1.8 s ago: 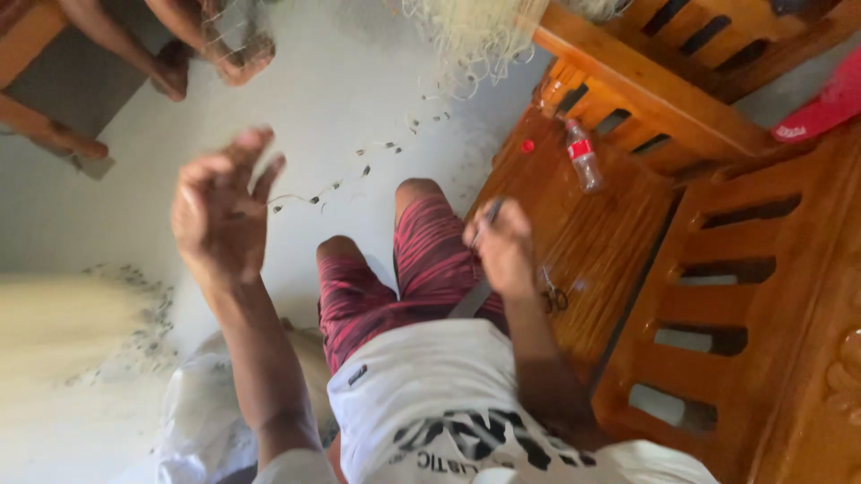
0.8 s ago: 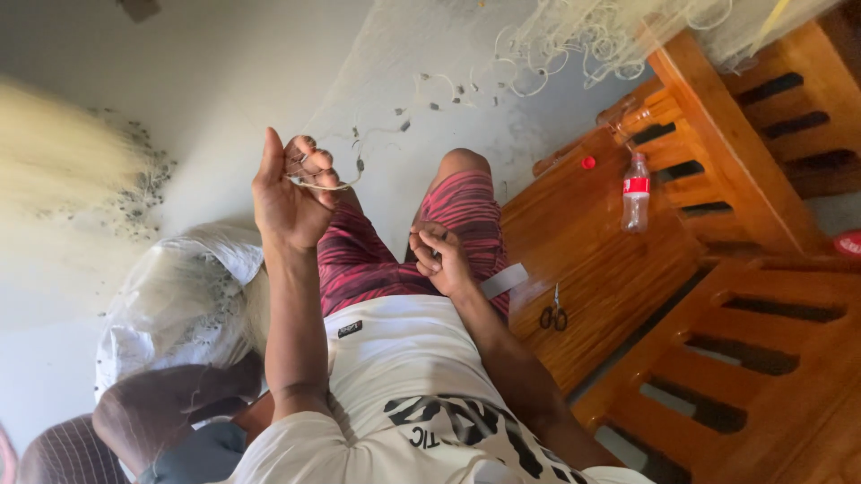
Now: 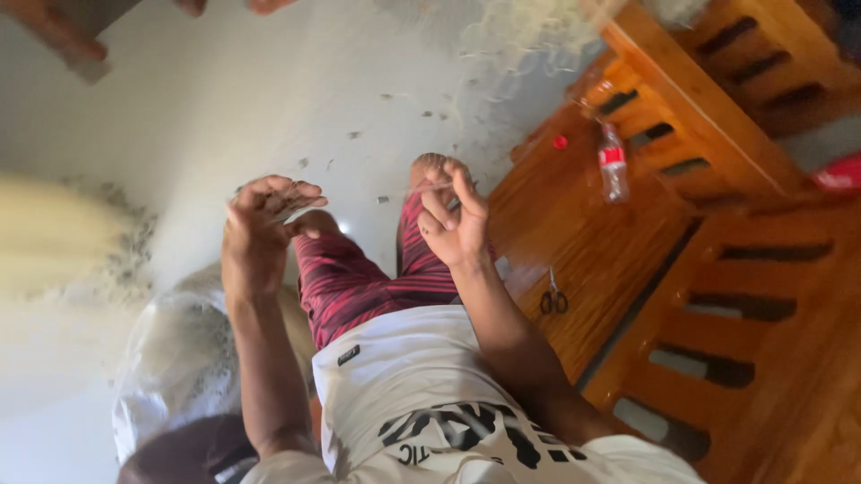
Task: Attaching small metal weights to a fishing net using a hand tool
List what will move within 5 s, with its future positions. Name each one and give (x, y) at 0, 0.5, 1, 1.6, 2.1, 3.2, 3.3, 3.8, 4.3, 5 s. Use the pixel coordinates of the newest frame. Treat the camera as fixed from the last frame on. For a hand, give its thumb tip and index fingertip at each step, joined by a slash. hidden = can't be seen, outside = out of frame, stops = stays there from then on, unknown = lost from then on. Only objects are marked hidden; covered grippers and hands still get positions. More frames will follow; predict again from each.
fishing net with small metal weights: (377, 181) (571, 139) (538, 141) (458, 112) (363, 106) (389, 116) (391, 118) (393, 107) (459, 91) (505, 130)
small dark metal hand tool: (453, 206) (538, 236) (517, 241) hidden hidden hidden hidden hidden hidden hidden
left hand: (233, 196)/(283, 188) (322, 232)/(319, 229) (315, 229)/(308, 229) (303, 228)/(306, 226) (298, 233)/(300, 228) (302, 223)/(292, 225) (301, 222)/(291, 227) (294, 224)/(288, 231) (271, 257)/(269, 264) (259, 266)/(248, 272)
right hand: (461, 173)/(448, 165) (569, 211)/(550, 202) (537, 215)/(524, 202) (421, 171)/(404, 149) (326, 178)/(312, 150) (343, 189)/(327, 165) (345, 191)/(328, 168) (352, 194)/(334, 173) (418, 197)/(392, 176) (441, 218)/(416, 195)

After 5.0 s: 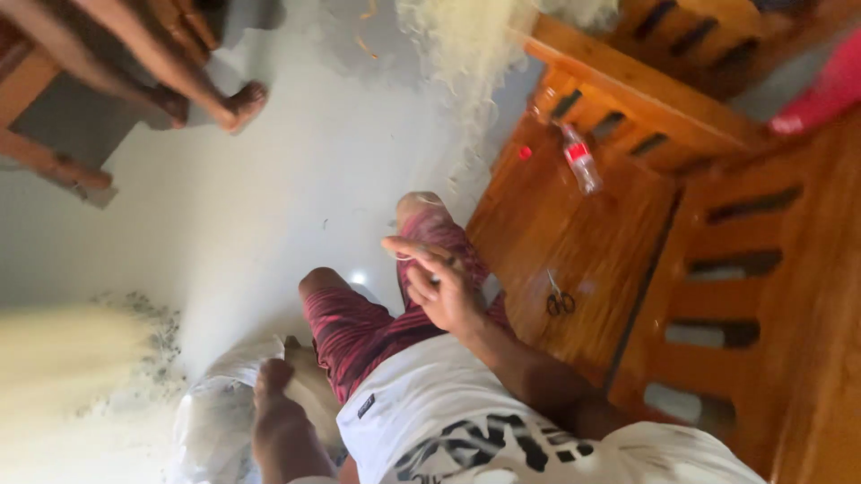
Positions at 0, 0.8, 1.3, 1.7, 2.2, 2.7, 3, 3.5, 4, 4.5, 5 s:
fishing net with small metal weights: (451, 168) (296, 231) (268, 264) (251, 286) (238, 287) (223, 286) (226, 282) (245, 260) (249, 257) (255, 236) (250, 237)
small dark metal hand tool: hidden hidden hidden (388, 283) (374, 292) (408, 268) (460, 274) (516, 281) stops
left hand: (277, 341)/(267, 350) (290, 309)/(251, 274) (286, 340)/(191, 283) (230, 362)/(147, 319) (224, 355)/(147, 311) (229, 339)/(163, 290) (232, 333)/(174, 280) (260, 315)/(206, 258) (258, 300)/(201, 248) (248, 279)/(202, 231) (251, 281)/(213, 229)
right hand: (415, 261)/(388, 246) (292, 296)/(277, 298) (311, 316)/(281, 301) (370, 252)/(351, 254) (360, 238)/(329, 243) (402, 238)/(381, 236) (470, 246)/(463, 236) (515, 286)/(512, 274) (551, 293)/(558, 291) (554, 300)/(563, 298) (550, 303)/(561, 303)

